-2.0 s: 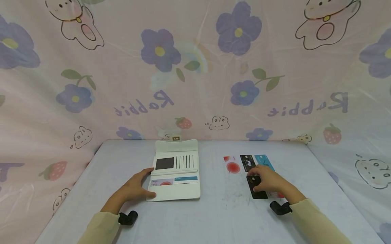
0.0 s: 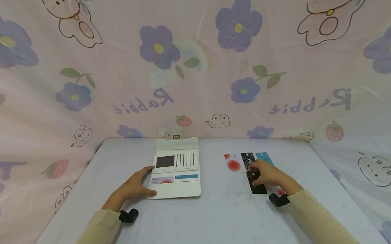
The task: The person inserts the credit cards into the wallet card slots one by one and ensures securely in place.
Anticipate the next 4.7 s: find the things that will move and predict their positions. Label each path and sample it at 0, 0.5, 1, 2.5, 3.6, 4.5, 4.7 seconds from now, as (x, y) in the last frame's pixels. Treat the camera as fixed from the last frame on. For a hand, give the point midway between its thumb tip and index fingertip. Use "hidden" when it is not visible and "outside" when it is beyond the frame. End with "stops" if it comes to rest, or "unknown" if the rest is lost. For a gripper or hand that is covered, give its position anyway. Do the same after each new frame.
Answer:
black credit card: (257, 183) (258, 183) (257, 180) (225, 177) (202, 170) (188, 168) (188, 169)
right hand: (253, 180) (256, 176) (252, 171) (232, 171) (213, 168) (198, 168) (197, 169)

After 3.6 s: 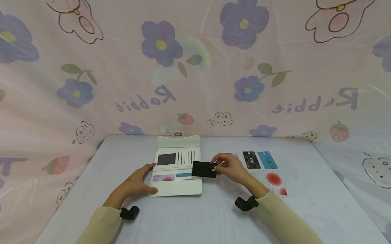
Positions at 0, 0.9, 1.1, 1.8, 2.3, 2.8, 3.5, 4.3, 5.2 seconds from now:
black credit card: (204, 169) (190, 167) (189, 168) (190, 169) (188, 171) stops
right hand: (214, 168) (200, 167) (199, 168) stops

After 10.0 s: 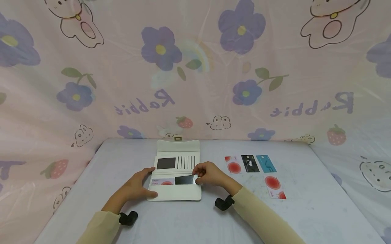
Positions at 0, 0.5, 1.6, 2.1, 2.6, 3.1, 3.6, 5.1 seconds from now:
right hand: (196, 180) (196, 180) (194, 183) (194, 184) (194, 180) (204, 175) (217, 174) (264, 181)

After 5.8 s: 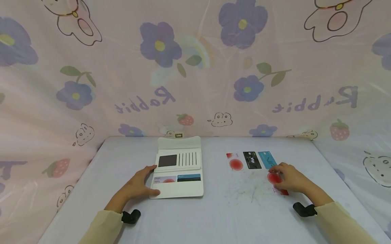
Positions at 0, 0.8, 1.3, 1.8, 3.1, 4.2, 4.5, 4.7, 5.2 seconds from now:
white card with red circle: (277, 183) (277, 183) (278, 183) (280, 183) (243, 172) (212, 165) (205, 162) (200, 160) (192, 158)
right hand: (274, 182) (274, 181) (276, 180) (279, 176) (252, 164) (222, 158) (216, 158) (211, 157) (202, 154)

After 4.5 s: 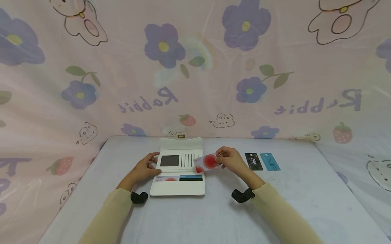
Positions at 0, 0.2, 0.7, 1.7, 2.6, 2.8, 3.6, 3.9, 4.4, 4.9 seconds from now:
white card with red circle: (206, 163) (202, 161) (194, 158) (191, 160) (191, 159) (191, 159) (187, 160) (185, 160) (182, 160) (179, 161)
right hand: (218, 159) (213, 158) (204, 155) (201, 158) (200, 159) (200, 159) (197, 160) (195, 159) (192, 160) (188, 162)

